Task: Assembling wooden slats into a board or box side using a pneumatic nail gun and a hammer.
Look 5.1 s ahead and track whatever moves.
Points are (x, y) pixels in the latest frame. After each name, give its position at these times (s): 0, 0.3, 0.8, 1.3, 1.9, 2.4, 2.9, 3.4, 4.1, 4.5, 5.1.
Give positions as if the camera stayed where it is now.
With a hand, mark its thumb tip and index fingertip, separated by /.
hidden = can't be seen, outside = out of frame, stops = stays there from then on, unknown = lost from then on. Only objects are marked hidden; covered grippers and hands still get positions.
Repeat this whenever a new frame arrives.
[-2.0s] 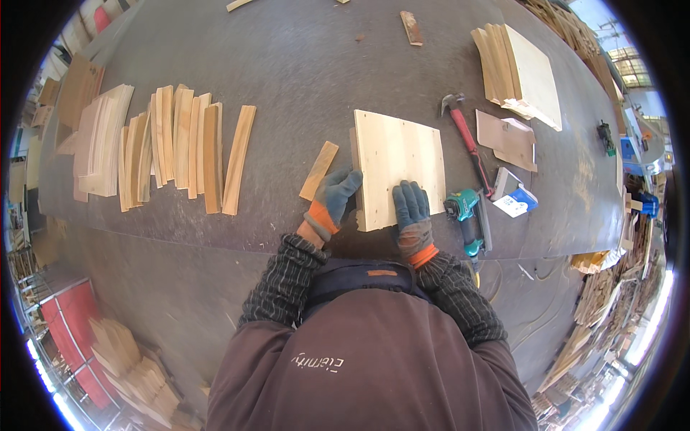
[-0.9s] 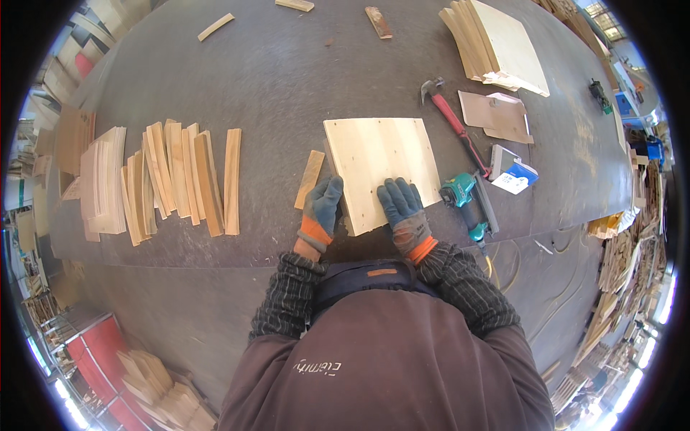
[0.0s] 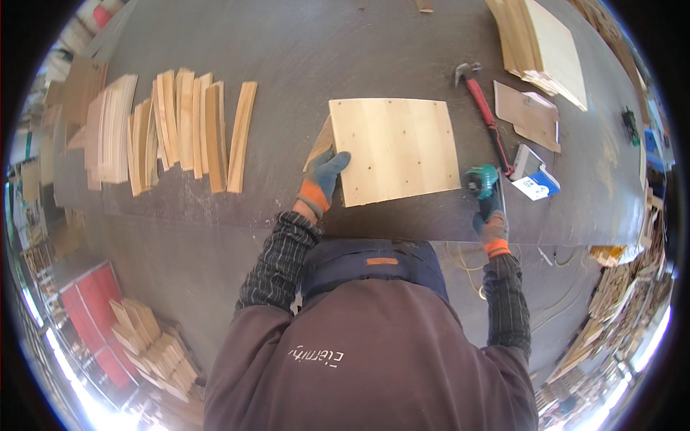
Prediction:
plywood panel: (395, 149) (390, 147) (389, 138) (384, 149) (390, 169) (375, 185) (387, 207) (391, 204) (396, 164) (404, 136) (404, 136)
teal pneumatic nail gun: (484, 189) (457, 187) (383, 188) (389, 164) (387, 141) (415, 150) (444, 176) (448, 166) (447, 147) (395, 134) (382, 148)
left hand: (346, 156)/(349, 153) (345, 157)/(350, 154) (351, 160)/(357, 158) (354, 169)/(362, 170) (352, 167)/(373, 168) (340, 185)/(360, 189) (357, 202)/(378, 207) (367, 196)/(382, 208) (370, 174)/(376, 167) (373, 192)/(350, 169) (377, 194)/(356, 170)
right hand: (480, 213)/(493, 193) (458, 215)/(453, 204) (392, 217)/(387, 213) (398, 189)/(388, 178) (391, 159)/(384, 153) (424, 184)/(406, 167) (456, 210)/(432, 194) (463, 197)/(438, 185) (456, 169)/(438, 161) (401, 152)/(394, 147) (382, 166)/(384, 165)

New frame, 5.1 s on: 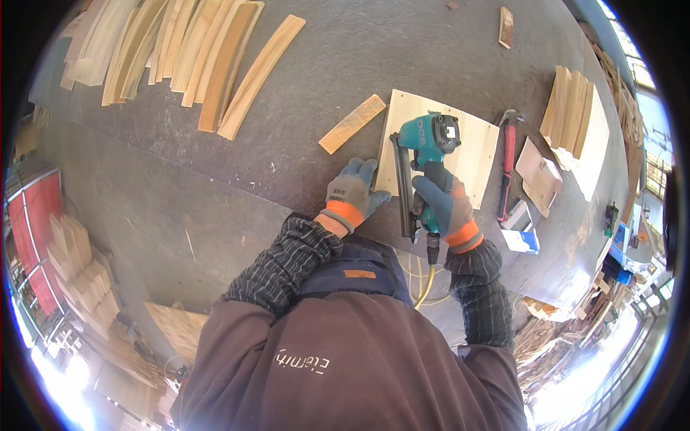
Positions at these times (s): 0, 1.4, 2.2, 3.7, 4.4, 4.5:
plywood panel: (433, 149) (433, 149) (433, 149) (392, 215) (387, 209) (387, 210)
teal pneumatic nail gun: (426, 159) (478, 227) stops
short wooden slat: (353, 123) (411, 138) (472, 177) (424, 232) (419, 224) (420, 226)
left hand: (388, 195)/(376, 162) (402, 158)/(407, 153) (454, 198)/(449, 183) (459, 192)/(438, 166) (443, 185)/(423, 166) (444, 185)/(425, 167)
right hand: (421, 179)/(418, 175) (470, 239)/(489, 226) (461, 213)/(484, 193) (428, 251)/(412, 222) (425, 248)/(405, 223) (424, 250)/(403, 224)

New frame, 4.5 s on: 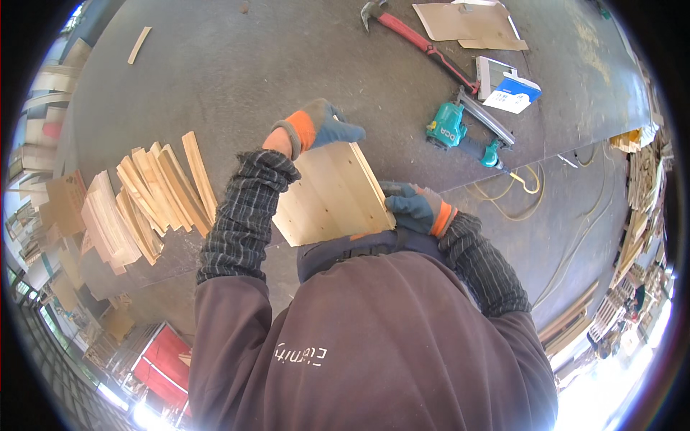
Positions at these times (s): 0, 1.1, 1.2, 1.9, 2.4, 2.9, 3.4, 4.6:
plywood panel: (333, 195) (332, 194) (332, 195) (331, 192) (331, 190) (332, 191) (333, 187) (336, 159)
teal pneumatic nail gun: (466, 131) (466, 131) (466, 131) (466, 131) (466, 131) (466, 131) (461, 129) (410, 164)
short wooden slat: (373, 183) (367, 158) (369, 160) (369, 157) (370, 155) (373, 157) (377, 168) hidden
left hand: (360, 134)/(341, 133) (364, 137)/(350, 133) (365, 139)/(353, 136) (356, 149)/(351, 143) (357, 147)/(354, 143) (356, 147)/(353, 142) (355, 136)/(348, 131) (348, 108)/(337, 102)
right hand: (389, 202)/(367, 191) (380, 199)/(373, 162) (381, 199)/(374, 162) (382, 197)/(380, 163) (384, 195)/(381, 164) (384, 195)/(382, 164) (458, 148)/(468, 116) (411, 181)/(408, 174)

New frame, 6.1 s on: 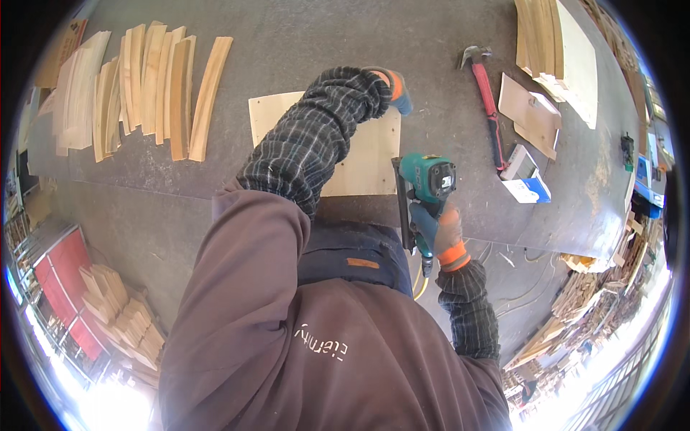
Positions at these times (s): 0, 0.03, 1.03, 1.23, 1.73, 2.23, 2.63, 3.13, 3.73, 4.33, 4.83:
plywood panel: (347, 151) (348, 151) (342, 113) (355, 133) (350, 131) (369, 92) (365, 87) (372, 89) (365, 96) stops
teal pneumatic nail gun: (425, 194) (425, 195) (479, 191) (474, 195) stops
red-handled claw hammer: (487, 102) (487, 102) (487, 102) (487, 102) (494, 85) (346, 82) (364, 66) (349, 87) (486, 91) (487, 95) (488, 97)
left hand: (407, 111)/(390, 101) (407, 112)/(391, 102) (261, 79)/(276, 83) (279, 101)/(272, 114) (284, 123)/(280, 118) (308, 120)/(305, 117) (311, 120)/(306, 118) (310, 119)/(308, 120) (243, 129)/(234, 125) (171, 131)/(157, 133) (160, 119)/(146, 119)
right hand: (417, 207)/(415, 200) (416, 210)/(414, 203) (469, 203)/(490, 182) (488, 171)/(509, 152) (494, 116)/(502, 111) (374, 113)/(380, 102) (369, 112)/(375, 104) (374, 120)/(385, 118) (494, 114)/(503, 114) (495, 114)/(507, 103) (486, 129)/(503, 116)

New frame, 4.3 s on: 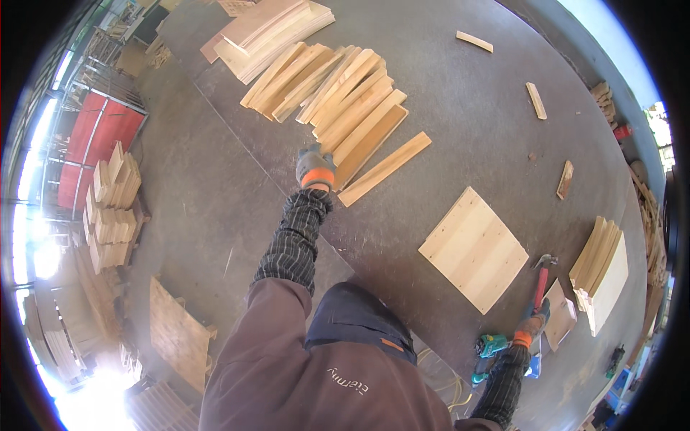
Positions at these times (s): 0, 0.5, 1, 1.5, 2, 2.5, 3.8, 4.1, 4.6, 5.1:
long wooden slat with dark marks: (309, 86) (309, 86) (309, 86) (310, 84) (397, 126) (457, 298) (456, 286) (455, 285) (450, 287) (416, 281)
left hand: (335, 154)/(321, 144) (333, 136)/(320, 123) (318, 118)/(306, 113) (319, 123)/(311, 117) (344, 171)/(353, 172) (392, 274)/(397, 272) (415, 249)/(418, 234) (418, 249)/(420, 238) (417, 259)/(418, 243) (367, 274)/(365, 257)
right hand: (537, 305)/(549, 300) (526, 312)/(542, 308) (523, 324)/(535, 317) (511, 325)/(524, 318) (504, 325)/(519, 317) (488, 322)/(501, 311) (474, 308)/(491, 302) (473, 307)/(479, 309) (471, 316)/(484, 311) (463, 304)/(480, 288)

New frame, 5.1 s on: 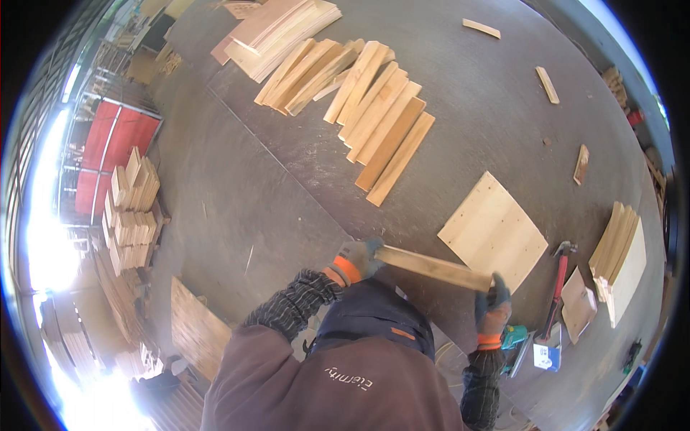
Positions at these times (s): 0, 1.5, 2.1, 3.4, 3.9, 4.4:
long wooden slat with dark marks: (433, 268) (415, 170) stops
long wooden slat: (368, 84) (398, 116) (425, 169) (427, 177) stops
long pale wooden slat: (333, 85) (333, 85) (333, 85) (333, 85) (348, 86) (352, 84)
left hand: (385, 263)/(383, 246) (371, 164)/(361, 147) (398, 209)/(387, 191) (321, 103)/(308, 90) (342, 141)/(337, 126) (346, 116)/(334, 113)
right hand: (482, 292)/(499, 275) (467, 310)/(477, 296) (465, 318)/(473, 306) (466, 318)/(473, 307) (464, 316)/(471, 306) (463, 320)/(468, 310)

